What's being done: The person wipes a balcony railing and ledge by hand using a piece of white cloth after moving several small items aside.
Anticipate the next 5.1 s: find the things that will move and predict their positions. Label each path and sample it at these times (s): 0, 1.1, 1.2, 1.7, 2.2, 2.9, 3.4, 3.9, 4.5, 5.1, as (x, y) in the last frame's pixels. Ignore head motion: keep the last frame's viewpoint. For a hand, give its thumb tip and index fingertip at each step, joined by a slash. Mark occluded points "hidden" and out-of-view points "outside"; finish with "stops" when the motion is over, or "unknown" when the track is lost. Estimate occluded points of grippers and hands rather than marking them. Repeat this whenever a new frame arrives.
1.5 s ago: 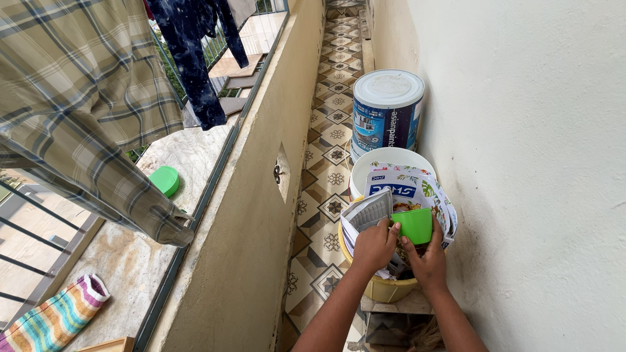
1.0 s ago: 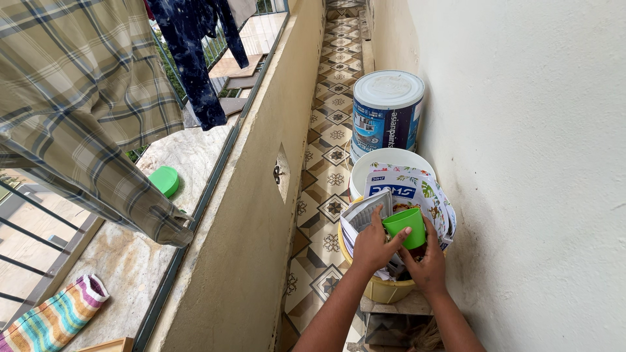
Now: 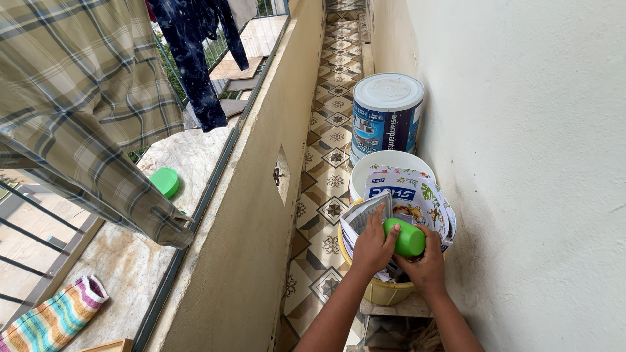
small green plastic cup: (405, 238) (403, 236) (407, 232) (324, 229) (285, 223) (265, 221) (275, 220) (292, 189) (307, 141) (302, 142)
left hand: (396, 225)/(380, 204) (378, 222)/(374, 207) (374, 230)/(366, 212) (316, 234)/(330, 233) (277, 231)/(282, 218) (258, 225)/(265, 217) (267, 222)/(271, 213) (289, 192)/(286, 181) (307, 144)/(302, 135) (306, 147)/(295, 134)
right hand: (392, 252)/(417, 226) (390, 248)/(417, 225) (397, 243)/(425, 223) (324, 250)/(336, 210) unknown

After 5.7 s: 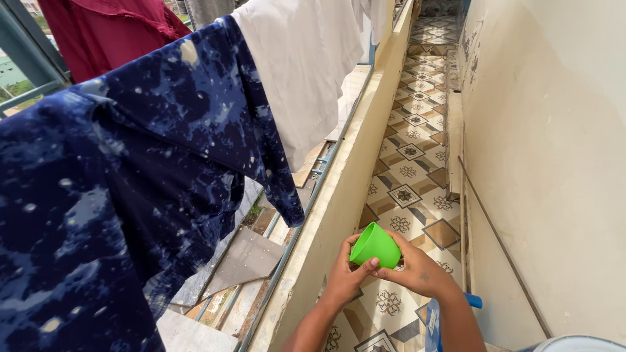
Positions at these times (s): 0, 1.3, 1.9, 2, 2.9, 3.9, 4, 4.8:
small green plastic cup: (376, 247) (354, 247) (350, 291) (363, 289) (405, 244) (415, 162) (419, 151) (442, 105)
left hand: (377, 260)/(366, 237) (352, 249)/(347, 237) (349, 291)/(337, 276) (362, 288)/(353, 274) (404, 242)/(399, 237) (425, 170)/(405, 156) (428, 157)/(408, 146) (429, 95)/(439, 104)
right hand: (377, 274)/(379, 231) (440, 261)/(449, 245) (557, 285)/(520, 269) (575, 296)/(527, 278) (491, 263)/(513, 245) (426, 157)/(426, 151) (431, 148)/(433, 140) (465, 96)/(466, 97)

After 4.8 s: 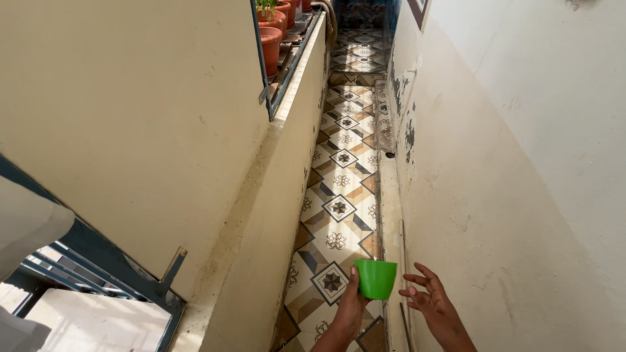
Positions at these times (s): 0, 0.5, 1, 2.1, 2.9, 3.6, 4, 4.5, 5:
small green plastic cup: (376, 279) (366, 235) (326, 179) (359, 111) (331, 86) (313, 58) (326, 52) (326, 51) (322, 54)
left hand: (352, 266)/(373, 265) (345, 226)/(354, 221) (328, 180)/(317, 172) (352, 102)/(356, 106) (330, 84)/(329, 84) (315, 56)/(310, 58) (327, 49)/(321, 53) (324, 49)/(321, 53) (314, 47)/(316, 49)
right hand: (410, 282)/(416, 265) (370, 232)/(382, 220) (341, 175)/(336, 173) (362, 113)/(368, 110) (338, 84)/(343, 80) (331, 60)/(329, 58) (361, 51)/(358, 51) (341, 56)/(341, 55) (328, 58)/(327, 54)

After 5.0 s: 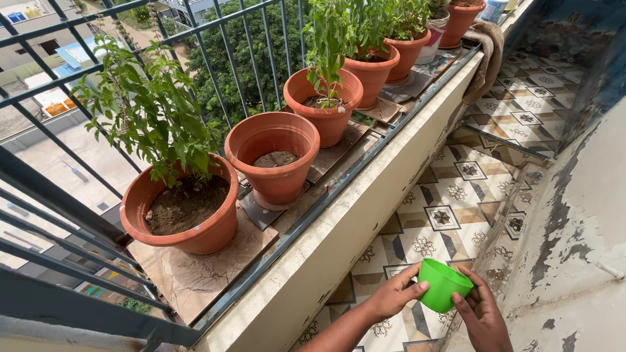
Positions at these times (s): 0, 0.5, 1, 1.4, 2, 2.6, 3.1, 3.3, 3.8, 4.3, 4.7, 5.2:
small green plastic cup: (442, 285) (416, 265) (427, 240) (448, 238) (446, 245) (465, 245) (477, 245) (473, 244) (461, 240) (457, 235) (476, 217) (469, 192)
left hand: (425, 282)/(433, 264) (412, 274)/(410, 247) (417, 240)/(421, 230) (429, 243)/(428, 228) (459, 262)/(426, 229) (473, 261)/(446, 229) (479, 257)/(463, 230) (470, 251)/(459, 232) (452, 246)/(444, 224) (469, 245)/(449, 218) (475, 219)/(470, 200) (466, 188)/(460, 166)
right hand: (456, 294)/(460, 270) (435, 283)/(434, 269) (445, 248)/(443, 224) (456, 246)/(455, 222) (460, 251)/(456, 232) (477, 254)/(475, 232) (490, 255)/(485, 235) (492, 252)/(484, 234) (472, 251)/(472, 227) (477, 245)/(474, 229) (490, 232)/(493, 216) (470, 221)/(491, 203)

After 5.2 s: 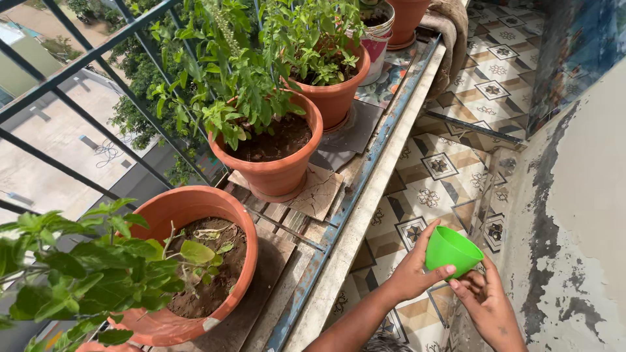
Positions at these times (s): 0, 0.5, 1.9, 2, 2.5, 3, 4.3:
small green plastic cup: (452, 252) (421, 223) (545, 127) (538, 119) (494, 74) (484, 62) (581, 12)
left hand: (452, 268)/(436, 221) (427, 230)/(413, 203) (548, 138)/(526, 116) (544, 128)/(522, 108) (501, 80)/(489, 72) (492, 64)/(479, 59) (590, 13)/outside
right hand: (456, 285)/(477, 251) (436, 243)/(444, 216) (555, 138)/(566, 123) (547, 132)/(561, 116) (535, 96)/(545, 84) (532, 62)/(535, 53) (595, 19)/(590, 15)

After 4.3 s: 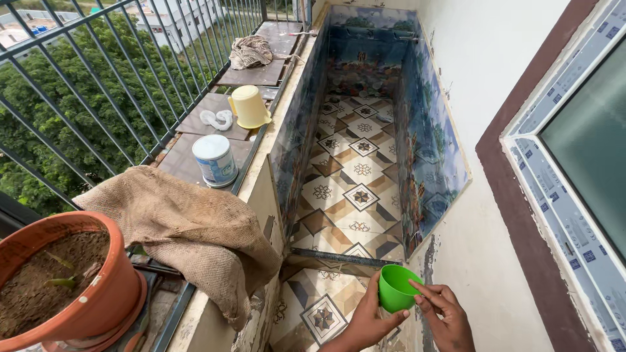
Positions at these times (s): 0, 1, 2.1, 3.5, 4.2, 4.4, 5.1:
small green plastic cup: (399, 288) (349, 169) (381, 109) (325, 57) (335, 43) (333, 42) (310, 40)
left hand: (407, 312)/(386, 268) (351, 171)/(347, 164) (386, 113)/(374, 94) (333, 56)/(320, 50) (343, 36)/(329, 34) (343, 36)/(327, 34) (315, 38)/(303, 34)
right hand: (420, 298)/(414, 282) (392, 174)/(387, 173) (394, 118)/(391, 112) (335, 61)/(334, 60) (341, 49)/(337, 47) (339, 48)/(334, 46) (312, 46)/(309, 43)

